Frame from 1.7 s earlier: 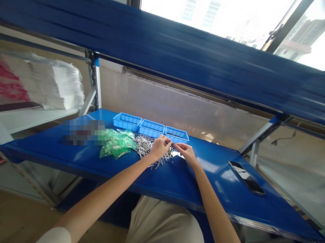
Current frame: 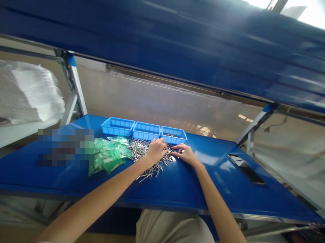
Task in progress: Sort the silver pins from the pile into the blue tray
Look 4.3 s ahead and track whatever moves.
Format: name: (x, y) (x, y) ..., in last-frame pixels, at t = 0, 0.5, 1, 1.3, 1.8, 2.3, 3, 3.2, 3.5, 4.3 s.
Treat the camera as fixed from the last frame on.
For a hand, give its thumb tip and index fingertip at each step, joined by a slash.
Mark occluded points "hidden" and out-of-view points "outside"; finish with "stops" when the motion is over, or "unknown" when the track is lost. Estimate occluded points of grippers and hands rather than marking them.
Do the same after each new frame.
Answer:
left hand: (169, 150)/(167, 151) (170, 149)/(169, 146) (170, 151)/(169, 149) (169, 147)/(169, 150) (168, 141)/(167, 142) (165, 143)/(164, 138) (167, 149)/(165, 146) (166, 153)/(165, 148) (166, 150)/(164, 149) (168, 145)/(166, 146)
right hand: (172, 153)/(172, 149) (173, 148)/(172, 149) (175, 145)/(173, 146) (176, 143)/(170, 144) (175, 143)/(171, 145) (176, 142)/(174, 141) (169, 150)/(170, 144) (167, 155)/(168, 143) (169, 153)/(168, 148) (170, 147)/(169, 145)

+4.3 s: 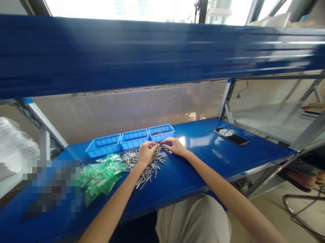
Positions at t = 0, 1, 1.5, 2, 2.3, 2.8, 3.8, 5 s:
right hand: (163, 145)/(161, 144) (160, 146)/(160, 147) (161, 141)/(161, 143) (161, 142)/(160, 142) (163, 139)/(163, 140) (164, 140)/(164, 141) (166, 151)/(166, 146) (163, 143)/(162, 143)

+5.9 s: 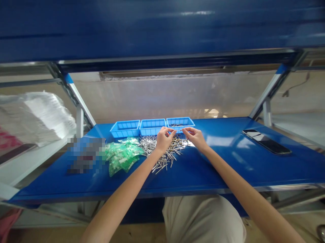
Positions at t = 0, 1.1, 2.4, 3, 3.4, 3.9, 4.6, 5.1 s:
silver pin: hidden hidden (176, 135) (179, 131) (175, 127) hidden hidden hidden
left hand: (176, 131)/(175, 133) (179, 140)/(176, 140) (177, 134)/(175, 134) (173, 134)/(173, 132) (171, 134)/(171, 130) (175, 140)/(174, 138) (176, 139)/(175, 139) (178, 137)/(177, 137)
right hand: (182, 131)/(181, 133) (185, 130)/(185, 130) (179, 137)/(178, 137) (184, 129)/(183, 132) (183, 128)/(180, 125) (178, 141)/(178, 138) (179, 135)/(178, 134) (179, 133)/(176, 132)

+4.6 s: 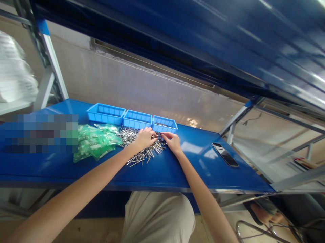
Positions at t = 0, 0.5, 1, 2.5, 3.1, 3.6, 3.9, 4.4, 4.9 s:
silver pin: (160, 136) (160, 133) (161, 132) (165, 129) hidden hidden hidden hidden hidden
left hand: (158, 138)/(156, 138) (160, 136)/(159, 136) (160, 133)/(158, 133) (156, 130)/(156, 132) (155, 132)/(152, 134) (156, 133)/(152, 134) (158, 131)/(154, 134) (157, 132)/(157, 132) (160, 135)/(156, 134)
right hand: (162, 135)/(160, 134) (162, 132)/(160, 131) (163, 131)/(160, 131) (167, 130)/(165, 127) (157, 145)/(160, 134) (158, 140)/(158, 138) (159, 139)/(159, 139) (162, 134)/(161, 134) (163, 132)/(162, 130)

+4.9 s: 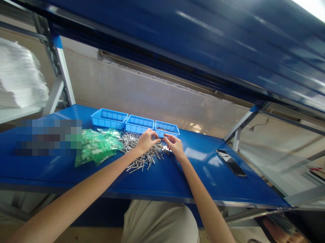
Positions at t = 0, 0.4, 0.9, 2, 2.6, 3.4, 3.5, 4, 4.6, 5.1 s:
silver pin: (162, 138) (162, 138) (163, 136) (163, 136) (163, 135) (172, 134) (170, 129) hidden hidden hidden
left hand: (161, 140)/(157, 139) (165, 142)/(163, 141) (165, 140)/(161, 140) (164, 139)/(160, 139) (162, 134)/(158, 134) (156, 132)/(155, 133) (157, 133)/(155, 135) (158, 134)/(157, 136) (160, 139)/(159, 141) (162, 143)/(162, 142)
right hand: (164, 138)/(164, 135) (163, 139)/(162, 137) (165, 136)/(162, 137) (165, 137)/(162, 135) (166, 135)/(164, 135) (174, 134)/(172, 132) (173, 134)/(172, 129) (167, 141)/(169, 144) (162, 148)/(162, 149) (161, 142)/(160, 142)

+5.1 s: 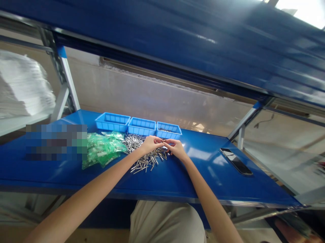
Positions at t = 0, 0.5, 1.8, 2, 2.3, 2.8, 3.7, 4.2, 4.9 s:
silver pin: (164, 142) (165, 139) (169, 136) (170, 140) (168, 139) (165, 130) hidden hidden hidden
left hand: (165, 144)/(164, 143) (165, 141)/(164, 141) (161, 134)/(160, 136) (159, 133)/(160, 135) (160, 133)/(159, 135) (160, 134)/(159, 136) (166, 150)/(164, 149) (167, 158)/(165, 153) (164, 145)/(162, 146)
right hand: (164, 143)/(162, 143) (168, 138)/(165, 138) (171, 135)/(169, 135) (171, 137)/(170, 138) (170, 136)/(169, 138) (170, 134)/(168, 131) (166, 144)/(165, 142) stops

